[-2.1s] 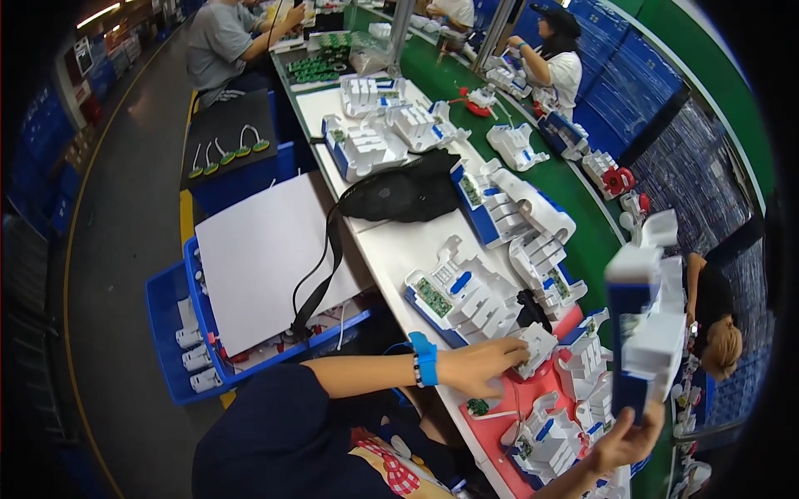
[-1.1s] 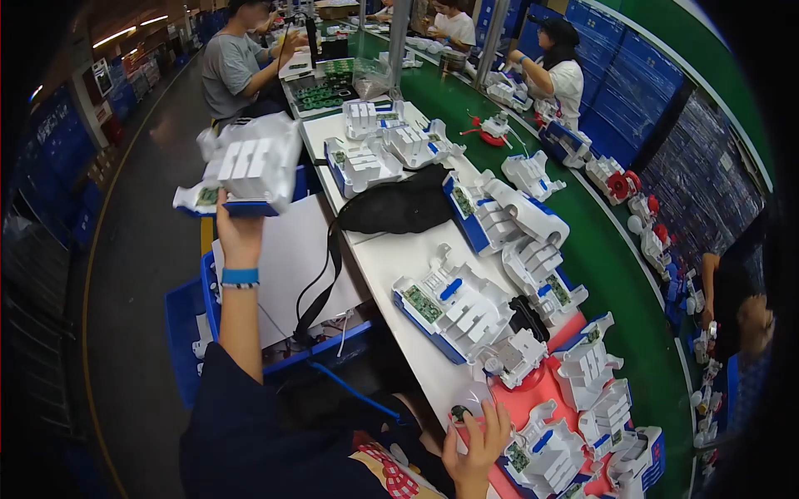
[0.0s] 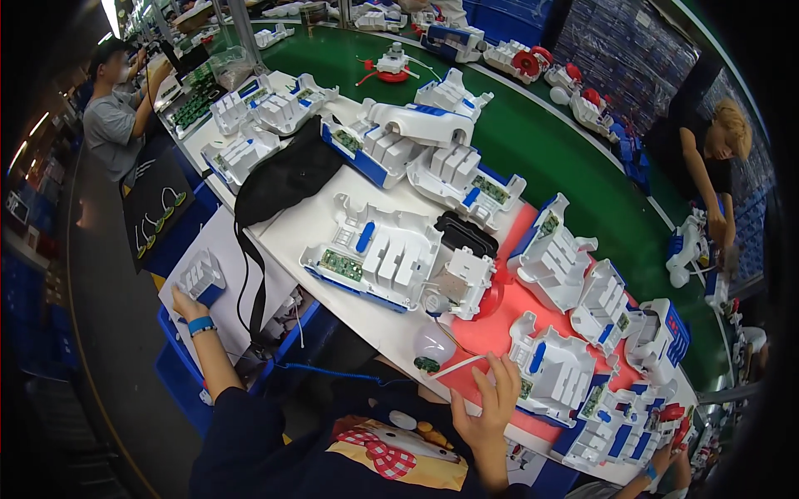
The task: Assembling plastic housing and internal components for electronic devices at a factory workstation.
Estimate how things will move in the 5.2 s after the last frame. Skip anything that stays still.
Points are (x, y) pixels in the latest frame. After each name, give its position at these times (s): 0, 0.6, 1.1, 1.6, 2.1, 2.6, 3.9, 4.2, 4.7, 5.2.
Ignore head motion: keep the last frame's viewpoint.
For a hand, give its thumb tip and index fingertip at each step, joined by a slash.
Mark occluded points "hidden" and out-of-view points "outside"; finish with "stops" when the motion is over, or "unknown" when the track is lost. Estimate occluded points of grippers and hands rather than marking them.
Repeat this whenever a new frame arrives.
white and blue housing half with circuit board: (452, 96) (452, 96) (452, 96) (513, 127) (558, 24) (169, 252) (242, 242) (234, 244) stops
red and white motor assembly with wires: (392, 65) (392, 65) (392, 65) (392, 65) (392, 65) (392, 65) (392, 65) (392, 65) (392, 65) (539, 149)
left hand: (173, 281)/(172, 278) (391, 357)/(390, 332) (404, 343)/(405, 321) (430, 348)/(439, 327) (403, 318)/(367, 266) (181, 312)/(182, 265) (247, 258)/(249, 255) (227, 258)/(227, 257) (360, 313)/(330, 270) (372, 318)/(343, 282)
right hand: (462, 390)/(478, 372) (665, 278)/(686, 245) (502, 133)/(507, 137) (533, 139)/(530, 141) (601, 62)/(591, 67) (225, 247)/(237, 244) (639, 317)/(635, 275) (652, 309)/(645, 271) (595, 172)/(595, 167) (538, 154)/(562, 146)

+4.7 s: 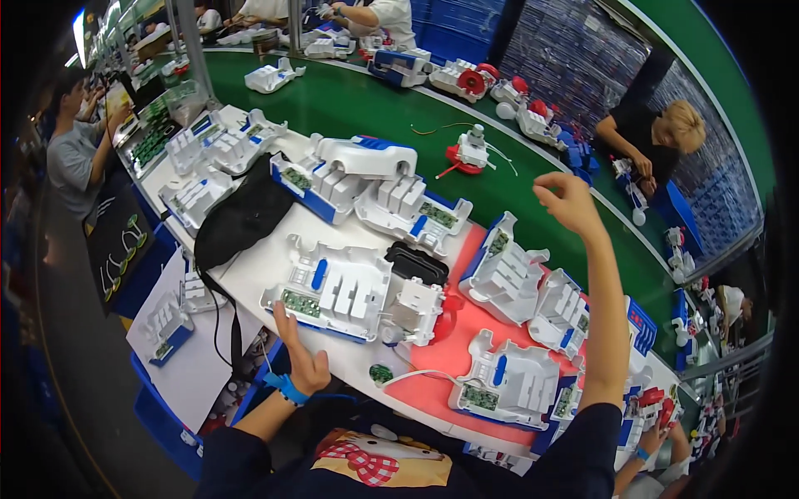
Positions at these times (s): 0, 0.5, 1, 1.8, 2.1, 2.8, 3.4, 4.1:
red and white motor assembly with wires: (469, 151) (481, 165) (503, 172) (629, 228) (633, 495) outside (519, 463) hidden
left hand: (318, 349)/(285, 312) (330, 353)/(298, 321) (337, 349)/(308, 316) (317, 334)/(282, 301) (324, 325)/(296, 285) (304, 291)/(280, 264) (311, 313)/(287, 268) unknown
right hand: (535, 190)/(535, 184) (481, 174)/(505, 163) (496, 171)/(515, 168) (673, 225)/(661, 211) outside outside (526, 458)/(513, 466) (520, 449)/(512, 452)

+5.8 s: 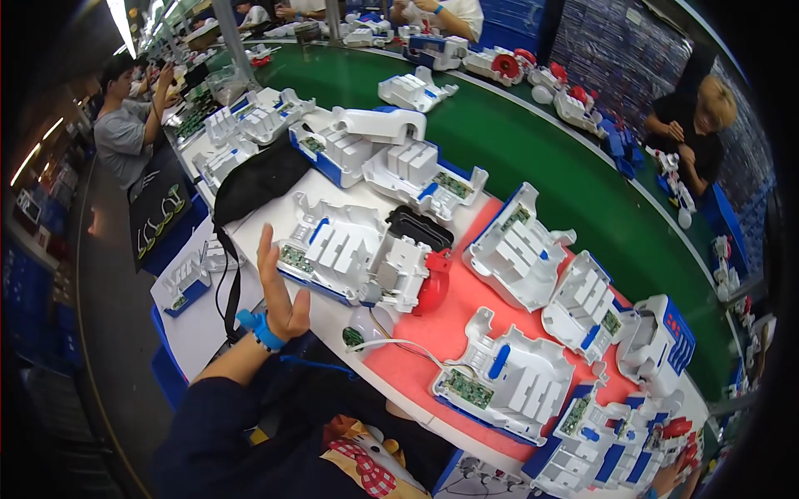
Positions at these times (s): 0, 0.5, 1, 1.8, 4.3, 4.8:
white and blue housing half with red buttons: (416, 90) (416, 90) (416, 90) (416, 90) (263, 173) (265, 218)
left hand: (308, 285)/(278, 239) (400, 51)/(394, 20) (402, 100)/(387, 93) (439, 103)/(419, 106) (224, 160)/(254, 145) (255, 288)/(282, 265)

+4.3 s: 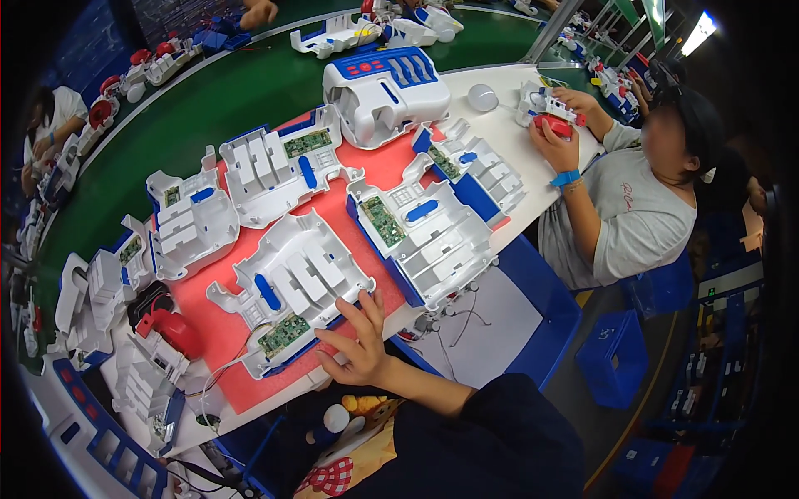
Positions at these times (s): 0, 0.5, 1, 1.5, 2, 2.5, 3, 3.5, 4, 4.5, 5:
white and blue housing half with red buttons: (90, 430) (114, 449) (284, 382) (345, 271) (342, 253) (247, 278) (356, 313) (396, 303) (449, 137) (77, 235) (134, 360)
white and blue housing half with circuit board: (147, 393) (147, 393) (147, 393) (147, 393) (147, 393) (147, 393) (147, 393) (147, 393) (147, 393) (151, 398) (163, 406)
left hand: (81, 456)/(71, 429) (168, 479)/(151, 450) (252, 447)/(228, 413) (295, 430)/(265, 395) (291, 453)/(262, 401) (218, 473)/(194, 441) (273, 469)/(235, 419) (296, 458)/(250, 396) (186, 429)/(156, 426) (188, 419)/(165, 414) (176, 412)/(153, 403)
right hand: (319, 349)/(318, 330) (334, 348)/(334, 332) (393, 441)/(339, 345) (566, 123)/(550, 123) (505, 103)/(501, 93) (453, 114)/(445, 94) (567, 243)/(575, 215) (560, 264)/(568, 232) (488, 252)/(465, 219) (171, 354)/(97, 312) (173, 380)/(125, 357)

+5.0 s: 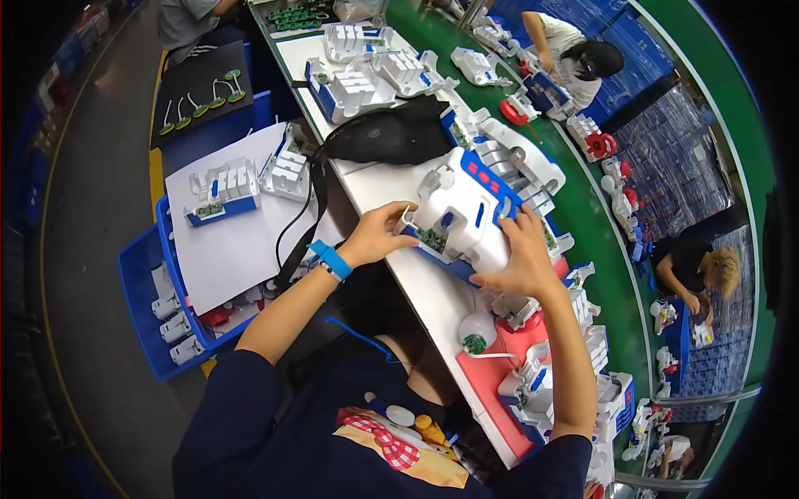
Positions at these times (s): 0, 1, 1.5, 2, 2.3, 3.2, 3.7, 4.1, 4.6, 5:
white and blue housing half with red buttons: (472, 210) (475, 208) (498, 203) (486, 213) (478, 219) (539, 205) (647, 295) (682, 387) (667, 456) (651, 396)
white and blue housing half with circuit board: (439, 243) (442, 240) (451, 237) (441, 244) (442, 250) (420, 222) (424, 147) (619, 256) (647, 370) (620, 363)
left hand: (414, 243)/(415, 208) (412, 243)/(413, 208) (414, 243)/(415, 209) (414, 240)/(413, 207) (413, 242)/(411, 207) (382, 206)/(391, 179) (351, 156)/(355, 122) (574, 248)/(601, 196) (625, 357)/(656, 345) (603, 377)/(632, 355)
right hand: (481, 278)/(500, 221) (498, 268)/(508, 210) (518, 269)/(518, 213) unknown

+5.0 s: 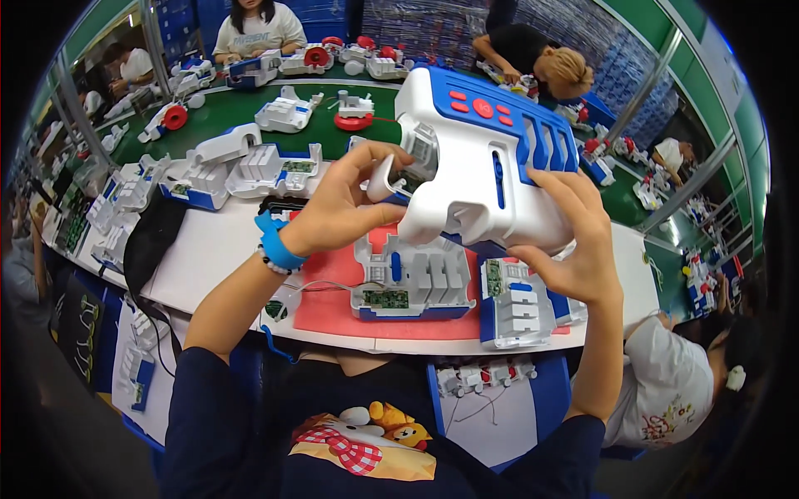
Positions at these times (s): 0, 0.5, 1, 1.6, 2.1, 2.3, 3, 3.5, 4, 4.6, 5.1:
white and blue housing half with red buttons: (487, 162) (584, 128) (523, 218) (433, 191) (380, 195) (329, 180) (196, 259) (205, 250) (214, 251) (212, 256) (204, 273)
white and blue housing half with circuit board: (418, 181) (438, 148) (414, 121) (411, 153) (369, 145) (313, 131) (212, 290) (224, 283) (247, 284) (243, 280) (237, 270)
white and blue housing half with circuit board: (287, 112) (287, 112) (287, 112) (287, 112) (287, 112) (287, 112) (287, 112) (287, 112) (287, 112) (287, 112) (422, 115)
left hand: (404, 215)/(404, 163) (402, 216)/(395, 172) (363, 219)/(373, 226) (360, 244)/(363, 241) (331, 251)/(339, 246) (311, 247)/(311, 236) (251, 288)/(220, 283) (263, 320)/(255, 309) (177, 283)/(193, 265) (189, 296)/(193, 284) (171, 324)/(158, 313)
right hand: (522, 249)/(538, 176) (601, 188)/(604, 149) (573, 258)/(539, 219) (452, 261)/(442, 208) (411, 268)/(403, 199) (376, 236)/(362, 170) (175, 262)/(191, 252) (204, 279)/(201, 271) (221, 202)/(246, 187) (226, 200)/(244, 176) (420, 135)/(437, 129)

